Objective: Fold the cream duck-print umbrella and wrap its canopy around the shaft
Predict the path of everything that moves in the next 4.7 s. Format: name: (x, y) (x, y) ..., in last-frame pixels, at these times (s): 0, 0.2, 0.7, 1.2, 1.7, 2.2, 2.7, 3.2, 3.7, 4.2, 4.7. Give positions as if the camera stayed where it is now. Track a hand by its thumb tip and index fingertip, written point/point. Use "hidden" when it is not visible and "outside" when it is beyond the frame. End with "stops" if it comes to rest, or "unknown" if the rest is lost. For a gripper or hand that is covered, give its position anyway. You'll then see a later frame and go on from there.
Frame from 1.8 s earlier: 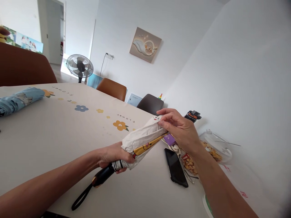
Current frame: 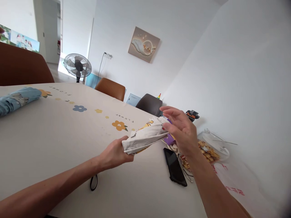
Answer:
cream duck-print umbrella: (141, 139) (142, 140) (140, 140) (132, 133) (131, 134) (127, 129) (134, 136) (134, 137) (130, 142) (133, 146) (133, 147)
left hand: (130, 156)/(129, 148) (127, 153)/(125, 145) (129, 155)/(127, 148) (131, 145)/(132, 145) (127, 144)/(127, 153) (124, 136)/(123, 145) (134, 150)/(134, 147) (135, 149)/(126, 140) (135, 149)/(124, 143) (136, 155)/(127, 144) (134, 153)/(128, 144)
right hand: (163, 122)/(165, 113) (160, 130)/(160, 121) (155, 121)/(155, 126) (156, 126)/(156, 125) (134, 142)/(131, 130) (147, 146)/(143, 152) (149, 151)/(147, 162) (135, 143)/(133, 153) (145, 125)/(141, 129) (139, 141)/(137, 143) (137, 140)/(136, 145)

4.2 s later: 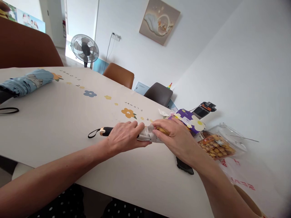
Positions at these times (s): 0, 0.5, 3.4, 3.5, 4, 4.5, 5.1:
cream duck-print umbrella: (145, 133) (145, 134) (147, 136) (149, 137) (152, 135) (120, 110) (129, 114)
left hand: (148, 142)/(139, 131) (146, 140)/(139, 131) (140, 134)/(141, 128) (139, 134)/(141, 128) (138, 133)/(140, 124) (127, 107)/(124, 109) (133, 114)/(132, 117)
right hand: (154, 129)/(151, 130) (151, 127)/(150, 132) (182, 140)/(163, 117) (183, 134)/(165, 113) (188, 122)/(165, 118) (142, 122)/(132, 127) (124, 138)/(126, 137)

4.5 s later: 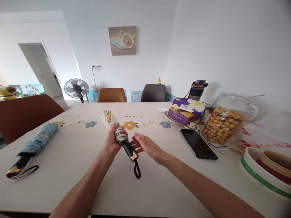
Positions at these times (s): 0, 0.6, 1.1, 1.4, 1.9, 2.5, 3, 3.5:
cream duck-print umbrella: (116, 129) (126, 129) (127, 128) (127, 126) (128, 125) (141, 135) (141, 136) (138, 132)
left hand: (121, 124)/(120, 127) (129, 128)/(130, 130) (132, 129)/(135, 134) (135, 130)/(135, 133) (136, 134)/(134, 137) (133, 142)/(133, 131) (140, 147)/(135, 144) (138, 143)/(132, 141)
right hand: (136, 132)/(131, 140) (130, 153)/(132, 151) (131, 152)/(129, 152) (132, 151)/(133, 149) (132, 143)/(131, 150) (149, 127)/(144, 128) (146, 135)/(145, 133) (143, 132)/(145, 135)

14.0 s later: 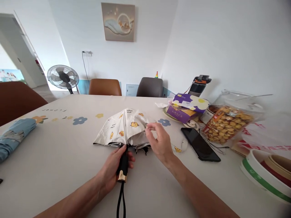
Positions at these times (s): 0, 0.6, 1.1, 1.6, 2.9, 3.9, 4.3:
cream duck-print umbrella: (126, 132) (126, 133) (119, 137) (119, 134) (127, 131) (124, 128) (122, 130)
left hand: (127, 145)/(128, 151) (130, 150)/(133, 155) (129, 149)/(131, 152) (123, 139)/(133, 147) (130, 143)/(129, 162) (128, 142)/(131, 146) (130, 147)/(129, 153)
right hand: (149, 128)/(149, 127) (133, 106)/(133, 106) (108, 116)/(110, 116) (138, 136)/(135, 136) (138, 133)/(132, 138) (129, 137)/(127, 138) unknown

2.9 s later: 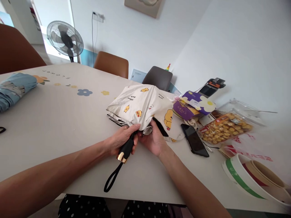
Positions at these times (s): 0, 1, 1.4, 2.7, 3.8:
cream duck-print umbrella: (139, 112) (134, 109) (133, 110) (129, 109) (130, 113)
left hand: (141, 123)/(136, 140) (137, 123)/(138, 127) (138, 127)/(136, 132) (132, 121)/(126, 123) (135, 128)/(127, 129)
right hand: (149, 116)/(141, 120) (137, 118)/(133, 120) unknown

